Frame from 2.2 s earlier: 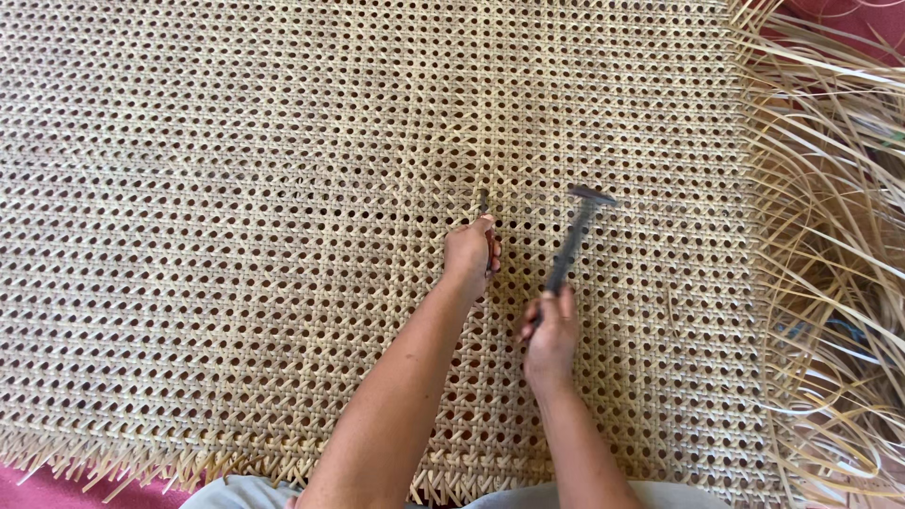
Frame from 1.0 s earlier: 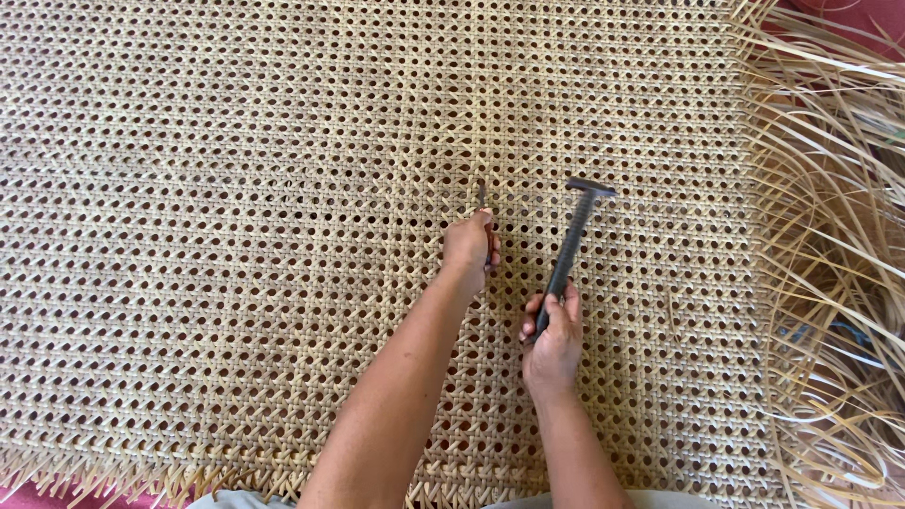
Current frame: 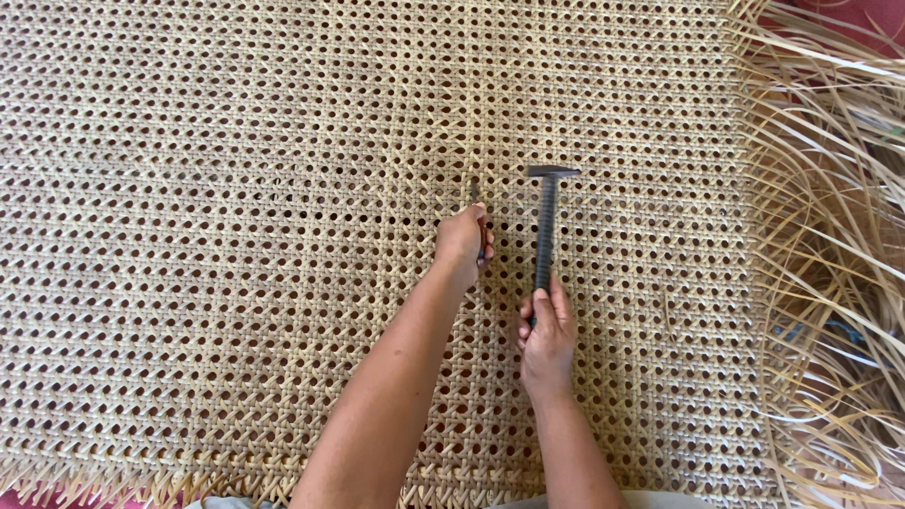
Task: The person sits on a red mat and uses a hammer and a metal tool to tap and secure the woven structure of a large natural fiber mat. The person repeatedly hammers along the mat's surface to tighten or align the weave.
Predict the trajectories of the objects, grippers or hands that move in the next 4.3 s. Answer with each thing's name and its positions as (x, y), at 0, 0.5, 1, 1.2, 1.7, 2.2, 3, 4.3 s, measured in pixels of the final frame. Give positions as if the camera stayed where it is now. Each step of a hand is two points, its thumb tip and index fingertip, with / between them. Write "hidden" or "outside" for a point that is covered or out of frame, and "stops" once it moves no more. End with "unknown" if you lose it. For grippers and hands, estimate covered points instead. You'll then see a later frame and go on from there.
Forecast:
dark metal hammer: (546, 235) (515, 235) (542, 241) (539, 240) (503, 244) (500, 246) (550, 269) (506, 265)
red-handled screwdriver: (479, 221) (480, 219) (477, 252) (478, 243) (476, 229) (474, 230) (474, 265) (475, 258)
left hand: (480, 211)/(488, 223) (479, 205)/(485, 220) (477, 243)/(482, 255) (478, 231)/(484, 244) (475, 213)/(482, 227) (474, 217)/(480, 230) (471, 254)/(481, 265) (474, 245)/(478, 255)
right hand: (540, 296)/(549, 271) (510, 290)/(513, 265) (533, 293)/(535, 279) (530, 295)/(538, 280) (506, 299)/(507, 283) (503, 301)/(502, 286) (555, 330)/(559, 305) (515, 321)/(504, 310)

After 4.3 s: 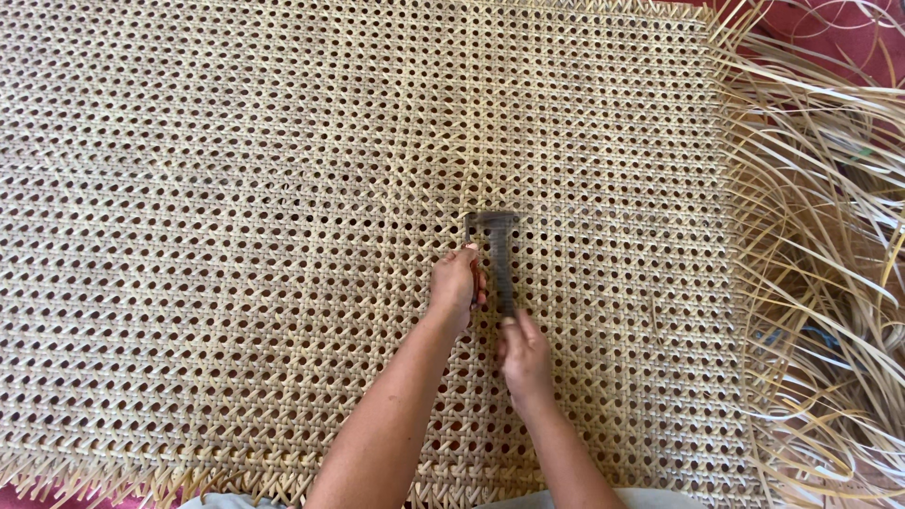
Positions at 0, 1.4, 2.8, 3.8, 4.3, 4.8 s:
dark metal hammer: (502, 270) (527, 267) (512, 265) (526, 270) (481, 279) (483, 284)
red-handled screwdriver: (472, 263) (476, 275) (472, 263) (471, 280) (467, 277) (464, 280)
left hand: (471, 251)/(475, 261) (475, 266)/(482, 279) (471, 251)/(474, 263) (472, 274)/(477, 286) (468, 262)/(472, 275) (472, 267)/(476, 282)
right hand: (510, 323)/(499, 313) (523, 319)/(520, 303) (513, 320)/(513, 308) (514, 322)/(509, 311) (488, 336)/(482, 327) (493, 342)/(492, 329)

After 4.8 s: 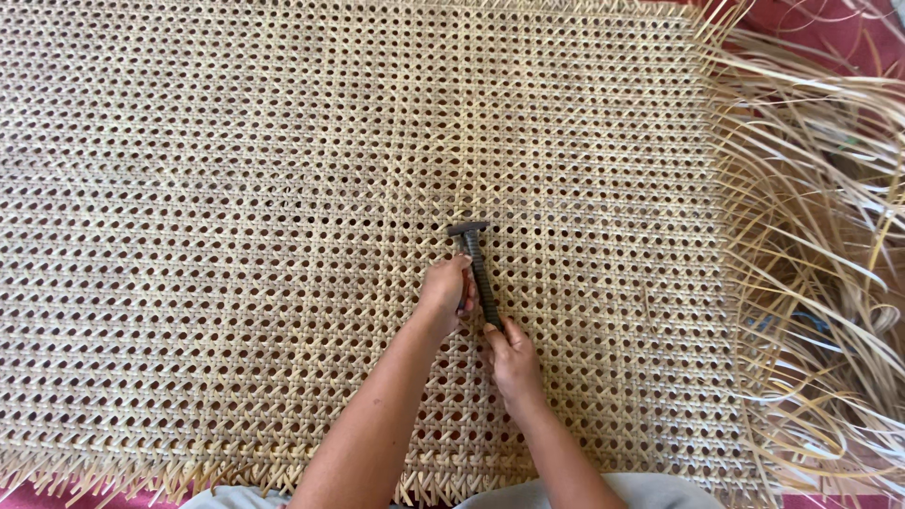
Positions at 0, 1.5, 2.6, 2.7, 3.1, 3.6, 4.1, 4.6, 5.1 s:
dark metal hammer: (481, 277) (518, 278) (532, 277) (533, 276) (531, 276) (529, 276) (531, 276) (526, 277) (493, 261)
red-handled screwdriver: (462, 274) (471, 248) (456, 203) (453, 197) (449, 187) (434, 182) (436, 195) (437, 198) (461, 190)
left hand: (470, 262)/(474, 276) (473, 268)/(464, 272) (465, 216)/(458, 195) (466, 210)/(463, 193) (461, 196)/(457, 186) (450, 190)/(446, 180) (453, 201)/(448, 191) (452, 207)/(450, 198) (468, 207)/(468, 199)
right hand: (491, 333)/(491, 321) (517, 333)/(514, 316) (530, 330)/(528, 315) (532, 330)/(529, 315) (529, 330)/(533, 311) (527, 331)/(534, 311) (529, 329)/(529, 311) (524, 331)/(521, 314) (499, 314)/(495, 304)

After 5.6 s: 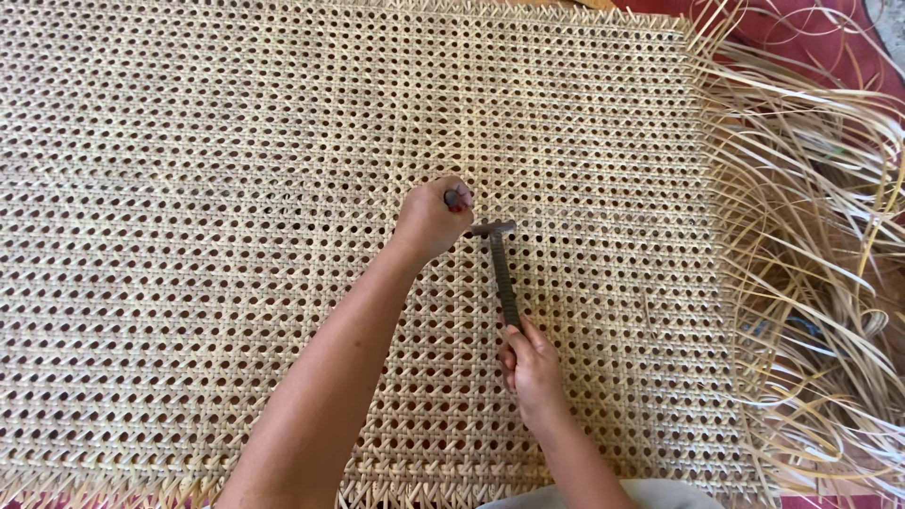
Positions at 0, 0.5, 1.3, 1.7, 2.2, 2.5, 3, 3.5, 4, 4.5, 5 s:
dark metal hammer: (502, 279) (541, 258) (519, 254) (499, 238) (526, 232) (494, 225) (518, 225) (498, 218) (575, 192) (602, 168) (546, 185)
red-handled screwdriver: (457, 202) (450, 197) (451, 187) (457, 189) (457, 176) (459, 173) (451, 159) (463, 155) (466, 145) (465, 131) (462, 110)
left hand: (470, 216)/(473, 209) (465, 209)/(469, 199) (463, 199)/(466, 190) (465, 203)/(469, 194) (468, 186)/(472, 178) (470, 186)/(472, 178) (463, 171)/(468, 162) (472, 169)/(477, 162) (471, 158)/(477, 148) (473, 145)/(479, 133) (473, 124)/(480, 112)
right hand: (511, 336)/(508, 321) (539, 310)/(535, 301) (522, 302)/(519, 294) (503, 286)/(501, 277) (526, 282)/(522, 274) (495, 273)/(489, 267) (520, 276)/(520, 268) (498, 261)/(491, 257) (541, 231)/(533, 222) (577, 212)/(565, 203) (533, 227)/(523, 222)

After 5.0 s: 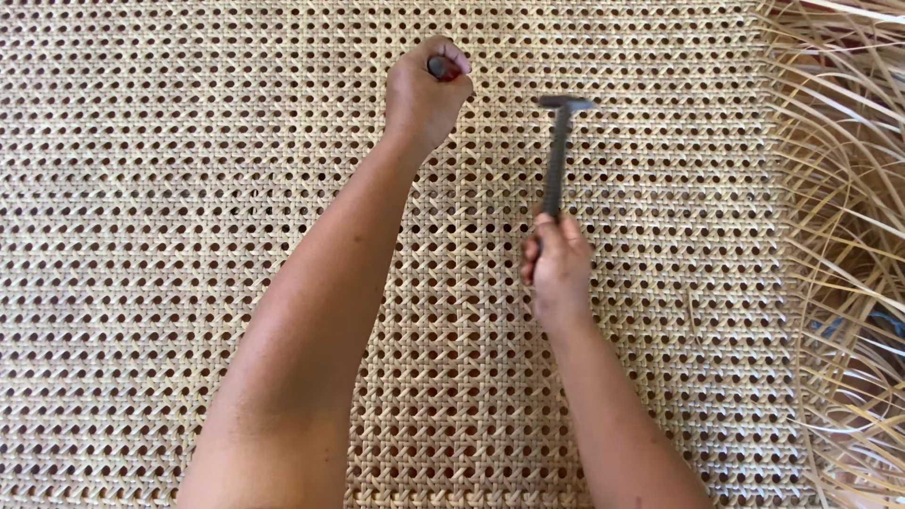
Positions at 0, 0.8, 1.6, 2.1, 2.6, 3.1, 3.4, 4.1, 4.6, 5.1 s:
dark metal hammer: (556, 164) (601, 120) (572, 166) (523, 171) (504, 177) (479, 191) (519, 313) (518, 418) (535, 413) (531, 426)
red-handled screwdriver: (445, 71) (456, 60) (435, 87) (422, 71) (414, 83) (433, 115) (365, 231) (386, 484) (395, 498) (396, 502)
left hand: (462, 88)/(468, 72) (467, 74)/(474, 61) (445, 101)/(452, 94) (439, 84)/(444, 77) (436, 91)/(436, 84) (444, 127)/(450, 116) (382, 229)/(379, 224) (367, 481)/(381, 467) (383, 498)/(396, 473) outside/(394, 476)
right hand: (540, 219)/(528, 212) (572, 175)/(557, 166) (553, 223)/(543, 212) (511, 228)/(501, 218) (494, 234)/(486, 222) (489, 241)/(475, 237) (522, 365)/(503, 362) (517, 457)/(516, 464) (538, 448)/(531, 455) (536, 466)/(523, 454)

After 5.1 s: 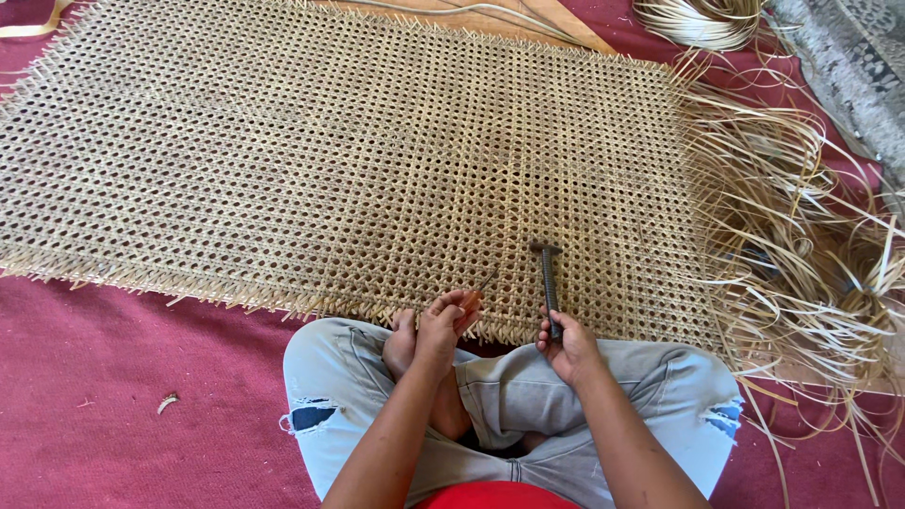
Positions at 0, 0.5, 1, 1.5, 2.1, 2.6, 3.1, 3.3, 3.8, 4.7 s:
dark metal hammer: (549, 286) (548, 286) (553, 282) (551, 283) (553, 267) (586, 203) (588, 130) (544, 140) (559, 137) (560, 128)
red-handled screwdriver: (465, 307) (477, 310) (483, 307) (477, 298) (513, 176) (525, 129) (524, 147) (522, 144) (524, 139) (526, 129)
left hand: (464, 310)/(465, 292) (469, 308)/(467, 296) (480, 298)/(484, 294) (483, 303)/(478, 304) (512, 166)/(518, 180) (526, 122)/(529, 132) (523, 140)/(533, 150) (521, 138)/(524, 149) (524, 132)/(522, 140) (526, 124)/(526, 137)
right hand: (550, 312)/(542, 310) (550, 310)/(542, 309) (556, 307)/(548, 305) (554, 306)/(545, 305) (558, 300)/(548, 307) (593, 233)/(577, 239) (572, 150)/(561, 159) (546, 167)/(537, 176) (556, 165)/(550, 173) (553, 157)/(548, 165)

